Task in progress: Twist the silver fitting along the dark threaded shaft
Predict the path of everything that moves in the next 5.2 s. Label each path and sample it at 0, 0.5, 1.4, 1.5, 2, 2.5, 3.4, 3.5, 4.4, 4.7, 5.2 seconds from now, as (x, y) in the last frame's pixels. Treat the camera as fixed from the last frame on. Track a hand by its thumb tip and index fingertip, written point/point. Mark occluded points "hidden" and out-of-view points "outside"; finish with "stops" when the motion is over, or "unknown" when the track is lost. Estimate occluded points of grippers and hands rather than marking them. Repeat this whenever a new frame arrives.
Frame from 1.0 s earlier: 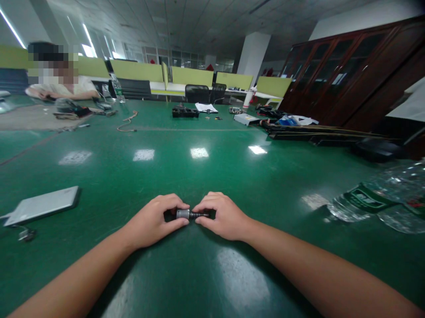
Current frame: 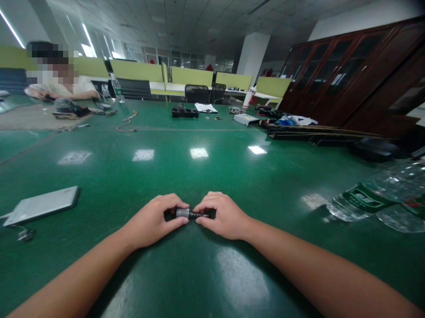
left hand: (187, 220)/(189, 211) (187, 220)/(189, 212) (187, 220)/(189, 212) (187, 220)/(189, 212) (188, 220)/(189, 212) (185, 215)/(186, 209) (184, 209)/(185, 206) (184, 210)/(186, 206) (187, 222)/(187, 212) stops
right hand: (198, 221)/(193, 216) (196, 222)/(194, 216) (196, 222)/(194, 215) (196, 222)/(194, 215) (198, 220)/(196, 216) (200, 215)/(201, 212) (200, 211)/(199, 208) (200, 211)/(198, 209) (197, 218)/(193, 213) stops

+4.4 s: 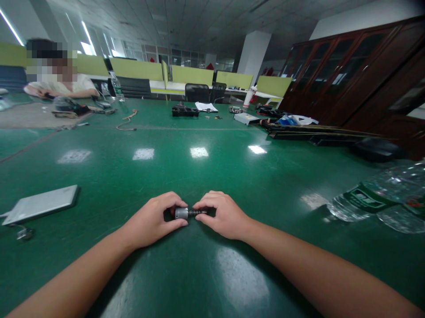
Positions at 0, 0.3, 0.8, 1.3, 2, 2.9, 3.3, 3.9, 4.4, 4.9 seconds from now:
left hand: (187, 222)/(187, 212) (187, 223)/(187, 214) (188, 221)/(187, 212) (187, 221)/(187, 213) (186, 220)/(186, 212) (184, 212)/(182, 205) (185, 212)/(186, 208) (187, 219)/(189, 211) (188, 223)/(189, 213) (189, 219)/(189, 212)
right hand: (197, 218)/(193, 213) (195, 221)/(191, 215) (197, 220)/(192, 215) (200, 219)/(195, 215) (200, 217)/(199, 213) (206, 208)/(203, 205) (201, 212)/(197, 208) (199, 217)/(194, 213) (196, 220)/(192, 215) (197, 221)/(193, 217)

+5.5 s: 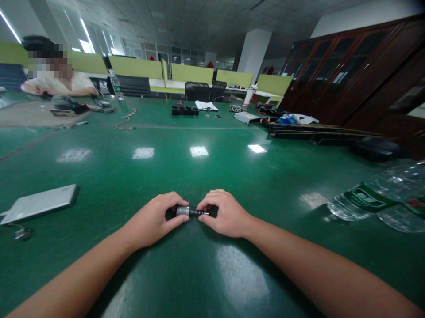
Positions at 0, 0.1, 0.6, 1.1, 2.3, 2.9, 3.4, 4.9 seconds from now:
left hand: (188, 217)/(189, 211) (188, 218)/(188, 210) (185, 209)/(185, 204) (184, 209)/(184, 203) (188, 218)/(190, 211) (189, 217)/(190, 211) (188, 215)/(189, 209) (184, 213)/(184, 206)
right hand: (200, 218)/(198, 215) (199, 219)/(198, 214) (205, 207)/(205, 205) (204, 207)/(203, 205) (196, 219)/(192, 214) (199, 219)/(194, 216) (198, 219)/(198, 214) (200, 213)/(198, 209)

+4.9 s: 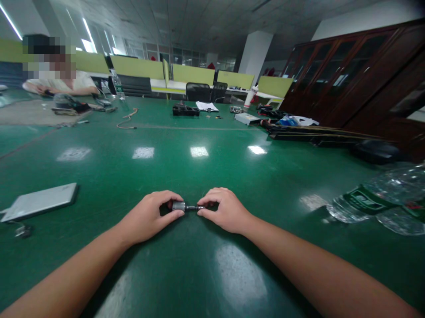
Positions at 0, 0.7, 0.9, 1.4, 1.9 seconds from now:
left hand: (183, 213)/(184, 205) (186, 218)/(188, 210) stops
right hand: (199, 213)/(197, 209) (197, 217)/(194, 212) (197, 216)/(194, 212) (195, 220)/(191, 215) (196, 219)/(193, 216)

